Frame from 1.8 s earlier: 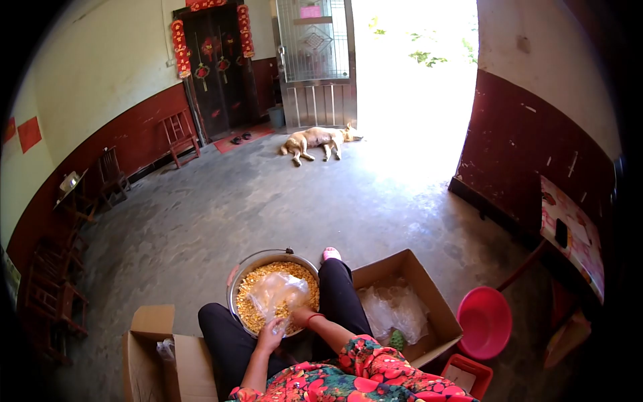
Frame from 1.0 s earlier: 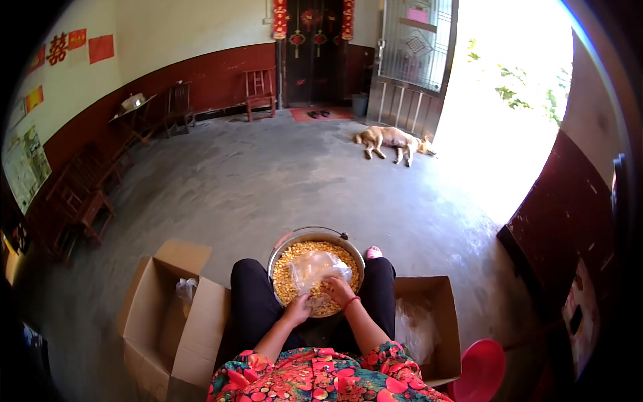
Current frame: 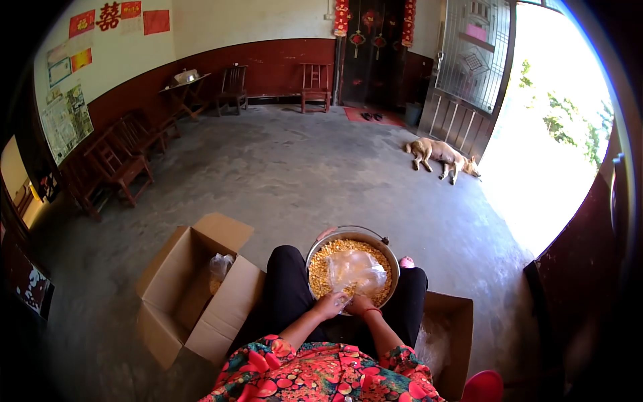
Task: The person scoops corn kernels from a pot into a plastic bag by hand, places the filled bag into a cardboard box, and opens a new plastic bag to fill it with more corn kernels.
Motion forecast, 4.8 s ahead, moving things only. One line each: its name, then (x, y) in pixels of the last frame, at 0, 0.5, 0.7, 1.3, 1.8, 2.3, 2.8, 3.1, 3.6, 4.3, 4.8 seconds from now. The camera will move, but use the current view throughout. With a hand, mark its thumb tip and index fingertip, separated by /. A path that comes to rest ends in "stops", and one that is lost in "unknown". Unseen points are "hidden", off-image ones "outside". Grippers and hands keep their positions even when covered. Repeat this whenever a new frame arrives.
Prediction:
left hand: (345, 303)/(347, 297) (342, 301)/(342, 287) (335, 297)/(337, 281) (339, 294)/(332, 278) (331, 284)/(323, 268) (338, 291)/(327, 273) (340, 296)/(333, 276) stops
right hand: (343, 305)/(350, 302) (362, 289)/(359, 291) (361, 291)/(359, 290) (364, 291)/(363, 288) (371, 265)/(367, 262) (353, 300)/(356, 297) (351, 296)/(351, 293) (371, 285)/(369, 287) (358, 274)/(353, 268) (346, 303)/(351, 300) (365, 287)/(361, 288)

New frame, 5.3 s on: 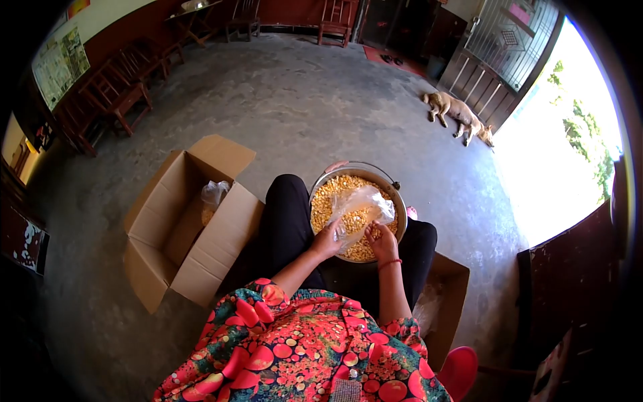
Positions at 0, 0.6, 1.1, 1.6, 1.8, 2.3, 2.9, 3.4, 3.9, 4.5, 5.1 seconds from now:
right hand: (378, 223)/(374, 222) (368, 239)/(371, 234) (349, 245)/(354, 242) (376, 231)/(371, 229) (370, 226)/(370, 217) (372, 235)/(371, 235) (348, 247)/(352, 244) (377, 230)/(372, 232) (382, 211)/(377, 207) (351, 243)/(356, 242) (361, 236)/(359, 238)

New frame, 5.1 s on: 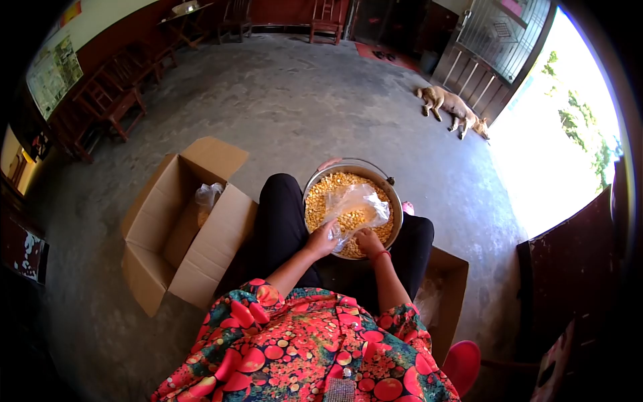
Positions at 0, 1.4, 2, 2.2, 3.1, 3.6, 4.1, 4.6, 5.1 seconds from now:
right hand: (357, 233)/(354, 235) (349, 242)/(355, 237) (349, 243)/(352, 243) (353, 236)/(354, 238) (360, 236)/(361, 236) (347, 247)/(351, 242) (356, 231)/(354, 233) (357, 214)/(354, 212) (359, 227)/(357, 229)

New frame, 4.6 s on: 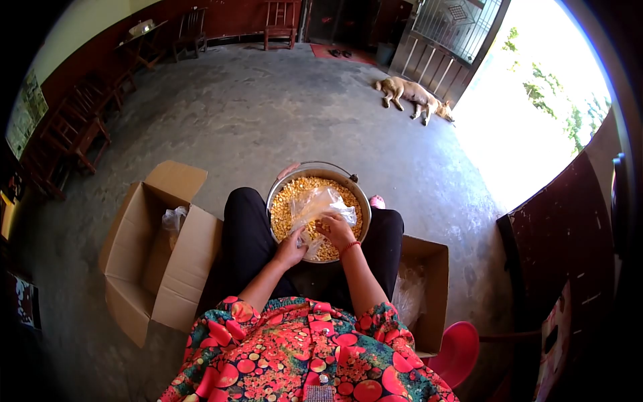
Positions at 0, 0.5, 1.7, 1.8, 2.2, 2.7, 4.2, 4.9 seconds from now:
right hand: (321, 217)/(319, 215) (327, 230)/(325, 231) (327, 236)/(324, 235) (329, 233)/(326, 232) (330, 217)/(324, 216) (319, 251)/(324, 246) (330, 243)/(335, 241) (313, 251)/(317, 247)

